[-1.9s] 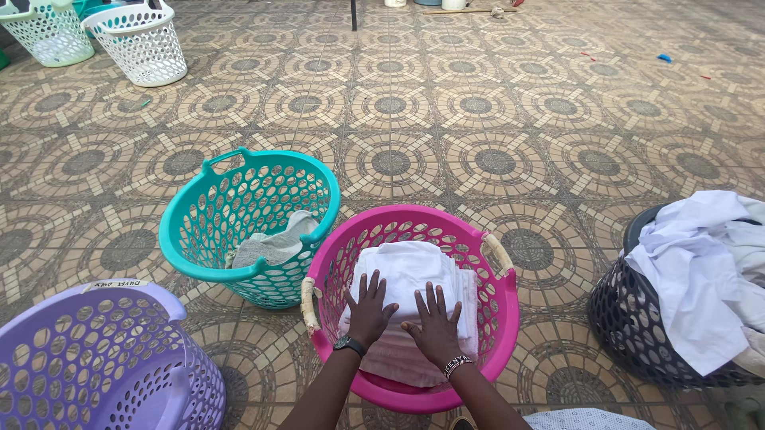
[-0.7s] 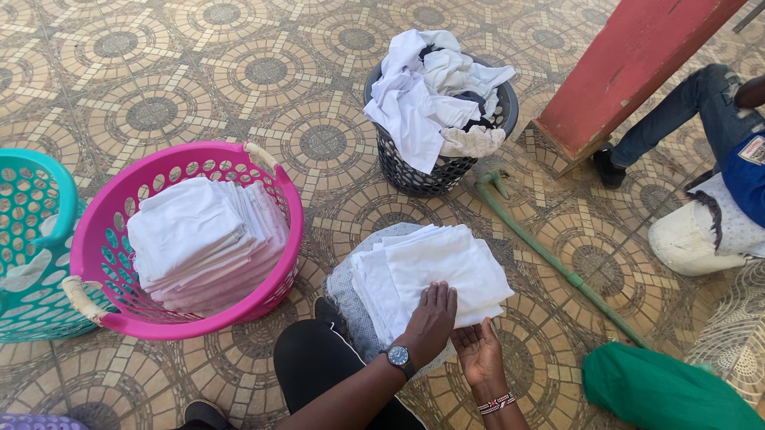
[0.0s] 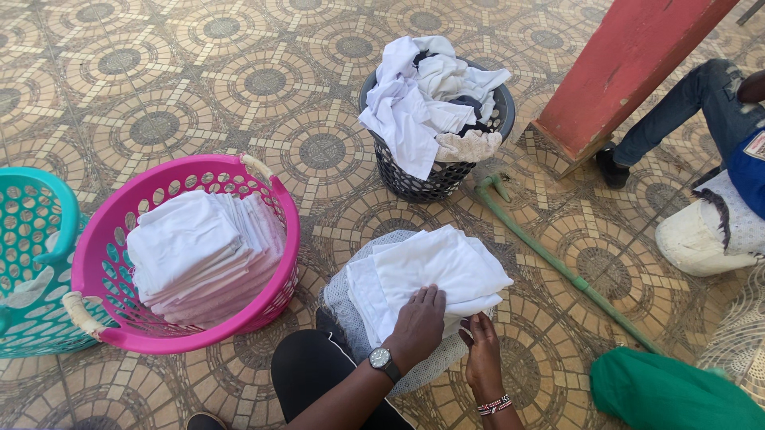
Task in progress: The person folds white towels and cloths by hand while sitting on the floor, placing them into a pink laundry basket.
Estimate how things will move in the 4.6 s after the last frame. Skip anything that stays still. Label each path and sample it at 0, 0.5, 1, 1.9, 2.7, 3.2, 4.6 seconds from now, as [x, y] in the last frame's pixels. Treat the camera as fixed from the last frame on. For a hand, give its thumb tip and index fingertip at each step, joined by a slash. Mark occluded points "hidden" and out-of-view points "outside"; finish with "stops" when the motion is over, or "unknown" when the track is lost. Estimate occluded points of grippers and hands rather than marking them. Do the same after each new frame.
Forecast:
stack of folded white cloths: [428, 277] [417, 269] [432, 283] [265, 284] [192, 237] [172, 243] [172, 243]
left hand: [438, 320]/[443, 295] [433, 308]/[425, 280] [433, 331]/[424, 306] [178, 336]/[189, 312] [146, 260]/[149, 263] [156, 230]/[143, 217] [380, 337]/[386, 323]
right hand: [477, 320]/[473, 310] [469, 311]/[464, 295] [427, 330]/[430, 306] [302, 252]/[316, 251] [240, 220]/[237, 216] [167, 220]/[156, 203] [460, 366]/[459, 359]

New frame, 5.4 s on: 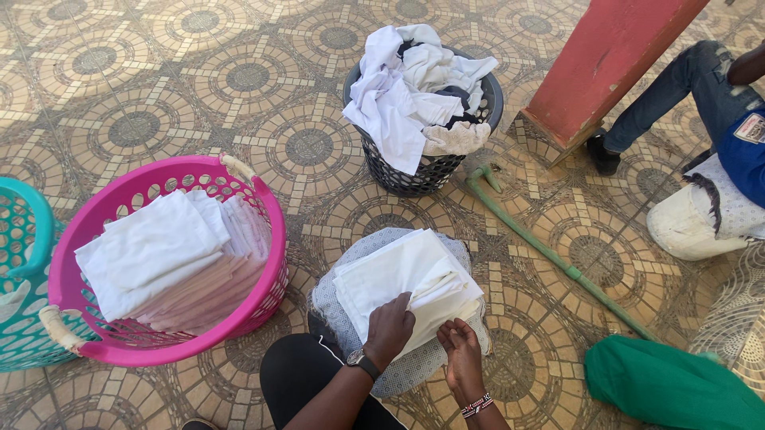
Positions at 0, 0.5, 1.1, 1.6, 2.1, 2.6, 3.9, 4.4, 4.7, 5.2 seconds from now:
stack of folded off-white cloths: [406, 287] [406, 283] [405, 282] [390, 258] [353, 268] [173, 251] [148, 238] stops
left hand: [408, 317]/[410, 300] [423, 326]/[412, 294] [415, 324]/[412, 297] [388, 302]/[372, 277] [322, 344]/[306, 292] [107, 308]/[107, 290] [170, 253]/[158, 243] [166, 252]/[156, 242] [150, 242]/[135, 235] [142, 317]/[105, 309]
right hand: [453, 335]/[454, 325] [440, 324]/[439, 308] [461, 297]/[442, 297] [439, 287]/[417, 273] [378, 295]/[375, 274] [212, 250]/[242, 231] [173, 255]/[175, 234] [169, 251]/[174, 232] [158, 245]/[162, 222] [281, 313]/[279, 287]

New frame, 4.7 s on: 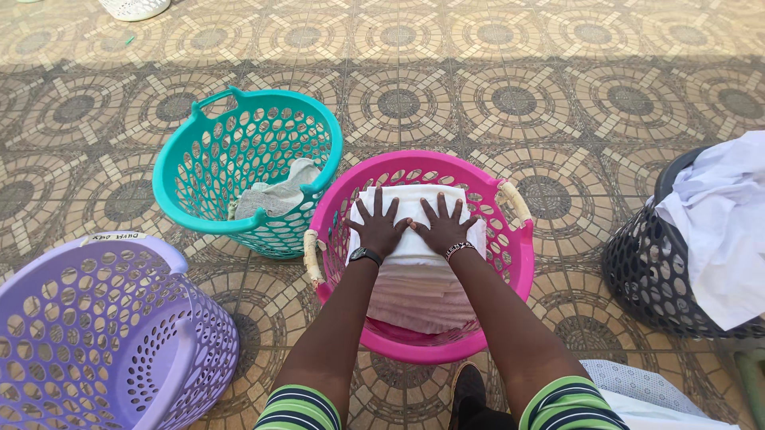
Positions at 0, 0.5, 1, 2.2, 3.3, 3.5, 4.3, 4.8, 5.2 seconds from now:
stack of folded white cloths: [663, 416] [663, 416] [663, 416] outside outside outside outside outside outside
left hand: [408, 224]/[396, 208] [386, 300]/[362, 270] outside outside outside outside outside outside outside
right hand: [412, 231]/[423, 209] [535, 413]/[550, 382] outside outside outside outside outside outside outside

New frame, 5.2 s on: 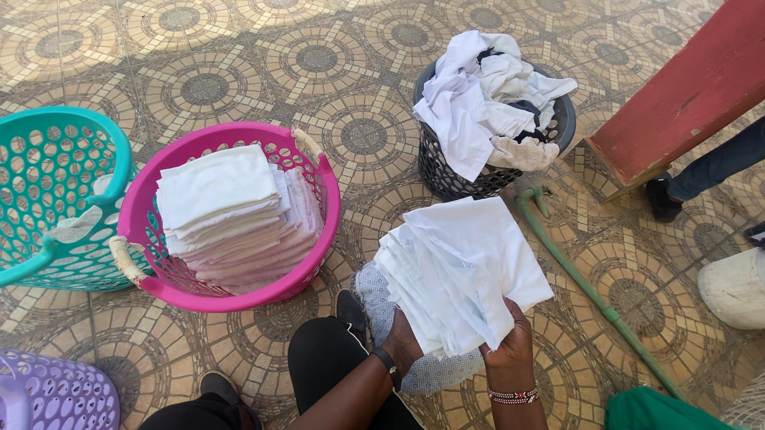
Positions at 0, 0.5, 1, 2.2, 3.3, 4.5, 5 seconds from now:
pink laundry basket: [228, 216] [228, 216] [228, 216] [228, 216] [228, 216] [235, 217] [252, 216]
stack of folded white cloths: [464, 272] [402, 260] [193, 83] [220, 185] [272, 134] stops
left hand: [415, 289]/[453, 287] [337, 278]/[338, 260] [108, 134]/[106, 123] [164, 201]/[148, 186] [215, 220]/[208, 204] [192, 294]/[189, 306] [233, 295]/[224, 291]
right hand: [497, 303]/[487, 287] [411, 296]/[428, 271] [262, 111]/[273, 97] [272, 206]/[283, 209] [214, 214]/[221, 194] [246, 325]/[236, 294] [296, 310]/[295, 298]

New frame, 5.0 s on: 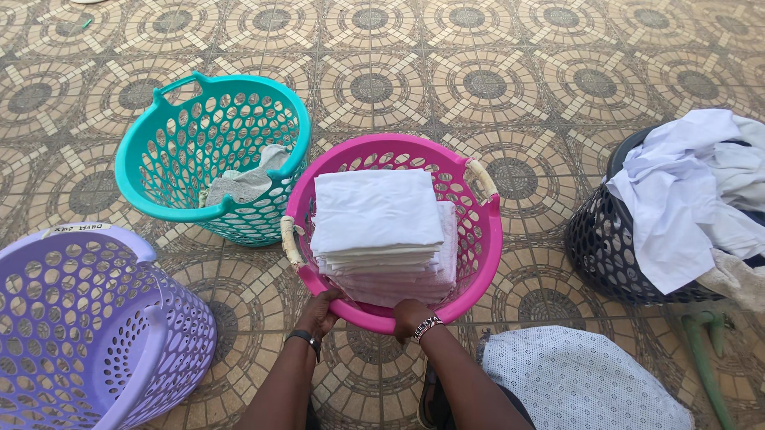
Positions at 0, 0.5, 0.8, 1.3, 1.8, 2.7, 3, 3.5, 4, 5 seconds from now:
pink laundry basket: [393, 233] [427, 216] [443, 202] [462, 191] stops
teal laundry basket: [214, 155] [214, 155] [214, 155] [214, 155] [212, 160] [234, 208] [271, 304] [288, 333] stops
beige terry cloth: [237, 186] [237, 186] [237, 186] [237, 186] [237, 186] [237, 186] [237, 186] [311, 350] [296, 309] [236, 300]
left hand: [346, 301]/[337, 292] [384, 278]/[375, 270] [410, 266]/[401, 259] [414, 263]/[414, 253] [231, 230]/[211, 209] [264, 301]/[267, 285] [298, 428]/[311, 400] [304, 355]/[286, 341] [291, 300]/[284, 300] [184, 283]/[216, 268]
right hand: [399, 345]/[401, 330] [408, 317]/[418, 303] [401, 285]/[405, 269] [378, 272]/[382, 259] [372, 270]/[375, 258] [370, 274]/[372, 262] [372, 284]/[375, 269] [336, 302]/[334, 285] [316, 289]/[326, 270] [280, 263]/[260, 283]

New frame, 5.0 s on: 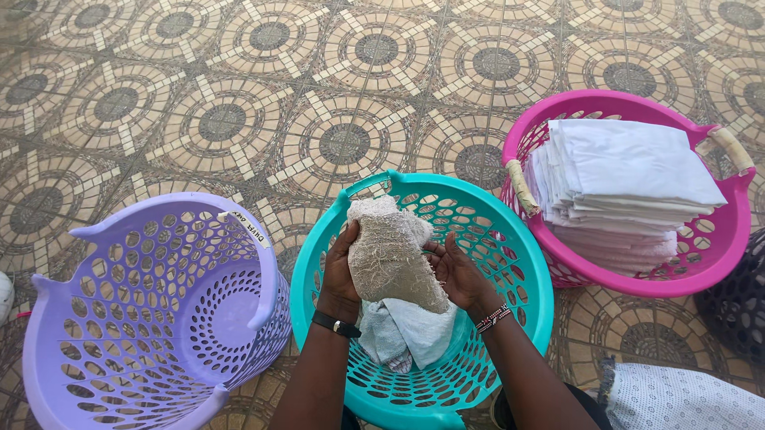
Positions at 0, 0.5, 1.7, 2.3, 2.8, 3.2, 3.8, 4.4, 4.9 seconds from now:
beige terry cloth: [392, 257] [403, 266] [447, 244] [445, 258] [512, 261] outside outside stops
pale grey-white rag: [412, 331] [412, 331] [412, 331] [412, 331] [412, 331] [412, 331] [412, 331] [427, 304] [421, 300]
left hand: [352, 229]/[381, 221] [354, 224]/[380, 218] [388, 237]/[390, 241] [383, 228]/[382, 224] [450, 269]/[443, 262] outside outside [425, 323]/[415, 315] [404, 314]/[402, 309]
right hand: [448, 231]/[411, 245] [459, 233]/[449, 238] [514, 241]/[521, 240] [528, 221]/[524, 230] [616, 249]/[616, 254] outside outside [488, 283]/[492, 258] [473, 252]/[471, 246]

